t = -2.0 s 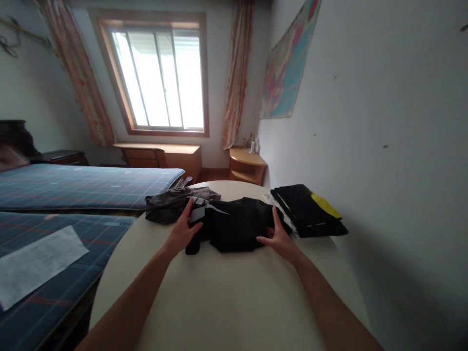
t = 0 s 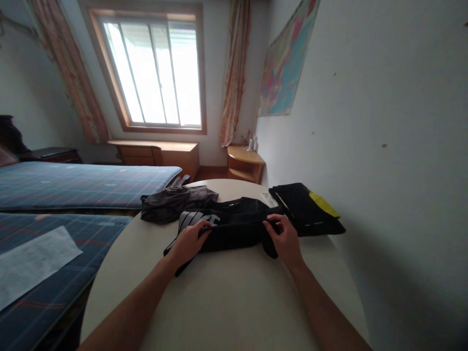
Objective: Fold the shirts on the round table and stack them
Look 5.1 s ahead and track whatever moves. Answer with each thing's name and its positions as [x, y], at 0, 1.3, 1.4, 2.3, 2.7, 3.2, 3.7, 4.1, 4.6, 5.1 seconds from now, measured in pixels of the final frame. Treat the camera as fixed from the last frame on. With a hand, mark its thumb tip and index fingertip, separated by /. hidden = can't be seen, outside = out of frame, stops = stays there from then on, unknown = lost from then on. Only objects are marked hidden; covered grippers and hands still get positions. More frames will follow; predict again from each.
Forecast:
black Nike T-shirt: [233, 226] [235, 267] [240, 274] [238, 273] [236, 277] [235, 277] [229, 279] [226, 280] [221, 257] [224, 271]
left hand: [210, 230]/[212, 228] [214, 253]/[218, 261] [219, 249]/[223, 244] [218, 240]/[216, 222] [213, 247]/[210, 227] [214, 250]/[211, 230] [202, 228]/[201, 217] [184, 229]/[184, 226] [182, 186]/[171, 174] [208, 245]/[206, 237]
right hand: [265, 221]/[268, 219] [289, 265]/[277, 253] [287, 299]/[279, 294] [268, 300]/[258, 266] [266, 318]/[256, 277] [265, 306]/[254, 273] [260, 302]/[256, 261] [282, 252]/[279, 253] [282, 201]/[283, 195] [246, 247]/[250, 233]

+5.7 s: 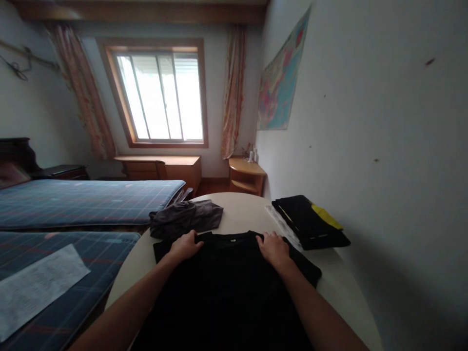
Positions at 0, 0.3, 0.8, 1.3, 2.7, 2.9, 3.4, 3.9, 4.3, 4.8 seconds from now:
left hand: [201, 243]/[196, 237] [200, 239]/[199, 238] [223, 249]/[226, 248] [211, 246]/[206, 244] [204, 237]/[205, 227] [219, 251]/[214, 238] [212, 250]/[206, 237] [207, 246]/[201, 233] [211, 246]/[215, 229] [226, 256]/[230, 241]
right hand: [259, 237]/[264, 238] [262, 237]/[261, 236] [229, 252]/[226, 245] [231, 250]/[232, 249] [243, 237]/[241, 234] [242, 241]/[238, 238] [248, 247]/[248, 238] [259, 237]/[254, 227] [271, 240]/[271, 233] [282, 227]/[286, 214]

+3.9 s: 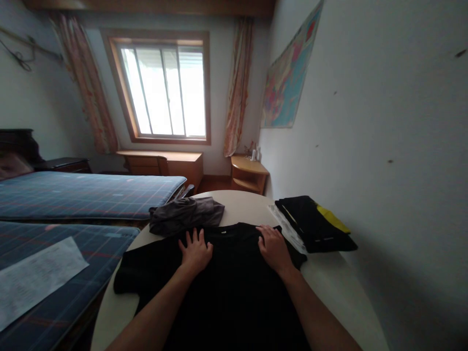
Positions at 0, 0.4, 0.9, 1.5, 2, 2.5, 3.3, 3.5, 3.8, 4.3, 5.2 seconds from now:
black Nike T-shirt: [228, 295] [231, 296] [233, 296] [234, 298] [232, 297] [232, 298] [232, 297] [231, 296] [233, 295] [237, 300] [237, 300]
left hand: [207, 244]/[201, 231] [212, 244]/[216, 227] [227, 255]/[230, 239] [227, 256]/[236, 249] [231, 261]/[237, 249] [231, 260]/[237, 248] [174, 243]/[167, 240] [165, 244]/[158, 242] [166, 232]/[165, 232] [224, 264]/[224, 255] [208, 251]/[203, 259]
right hand: [261, 237]/[256, 227] [274, 240]/[274, 233] [286, 227]/[290, 215] [269, 234]/[265, 239] [266, 245]/[266, 239] [250, 249]/[254, 235] [261, 241]/[271, 232] [262, 242]/[271, 231] [262, 242]/[270, 231] [228, 263]/[221, 246] [243, 248]/[235, 252]

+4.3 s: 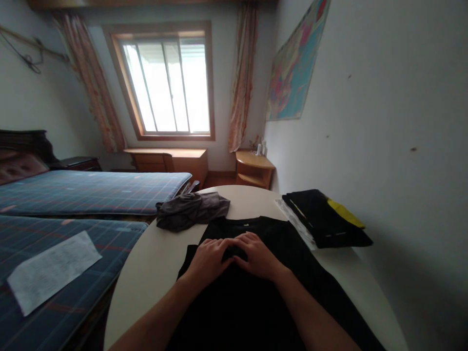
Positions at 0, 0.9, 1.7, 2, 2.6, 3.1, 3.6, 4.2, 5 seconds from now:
left hand: [231, 259]/[231, 249] [214, 246]/[209, 254] [199, 251]/[203, 242] [192, 239]/[191, 232] [201, 239]/[197, 224] [203, 273]/[208, 235] [208, 287]/[218, 254] [193, 248]/[195, 233] [244, 264]/[255, 246]
right hand: [235, 257]/[228, 241] [250, 242]/[241, 246] [229, 269]/[225, 250] [229, 273]/[223, 248] [230, 280]/[223, 253] [229, 282]/[221, 253] [228, 278]/[223, 246] [266, 248]/[263, 237] [293, 258]/[299, 264]

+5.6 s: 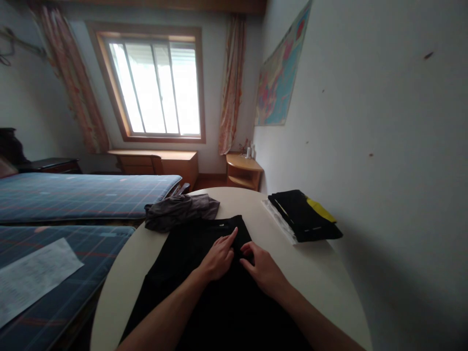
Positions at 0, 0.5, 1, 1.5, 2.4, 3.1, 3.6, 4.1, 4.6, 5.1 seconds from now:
black Nike T-shirt: [221, 294] [219, 294] [219, 296] [231, 289] [235, 290] [235, 285] [228, 284] [228, 283] [239, 285] [240, 285]
left hand: [232, 251]/[238, 229] [233, 241]/[234, 232] [231, 248]/[231, 231] [239, 237]/[241, 224] [197, 234]/[194, 235] [213, 217]/[219, 214] [200, 222]/[206, 210] [219, 226]/[223, 209] [231, 249]/[228, 234] [228, 260]/[229, 253]
right hand: [242, 260]/[241, 252] [241, 280]/[240, 267] [233, 273]/[229, 249] [249, 270]/[249, 248] [254, 252]/[254, 238] [247, 244]/[250, 231] [218, 244]/[220, 229] [231, 227]/[227, 223] [240, 231]/[237, 224] [229, 236]/[229, 224]

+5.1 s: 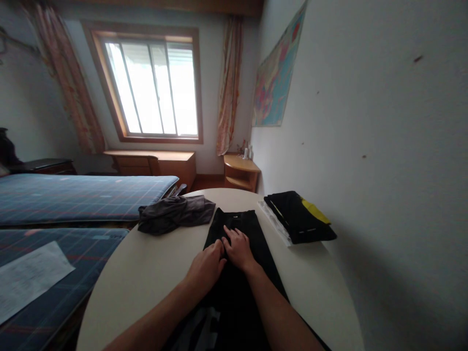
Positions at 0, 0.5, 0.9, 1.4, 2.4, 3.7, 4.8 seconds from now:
black Nike T-shirt: [234, 289] [234, 289] [235, 289] [240, 273] [237, 268] [238, 267] [243, 267]
left hand: [221, 263]/[223, 256] [224, 261]/[226, 261] [218, 284]/[220, 273] [222, 272]/[226, 253] [207, 270]/[205, 266] [216, 280]/[218, 271] [225, 295]/[234, 282]
right hand: [224, 238]/[224, 226] [227, 237]/[226, 225] [225, 240]/[223, 232] [231, 225]/[230, 218] [220, 265]/[229, 243] [232, 275]/[229, 253] [230, 225]/[231, 218]

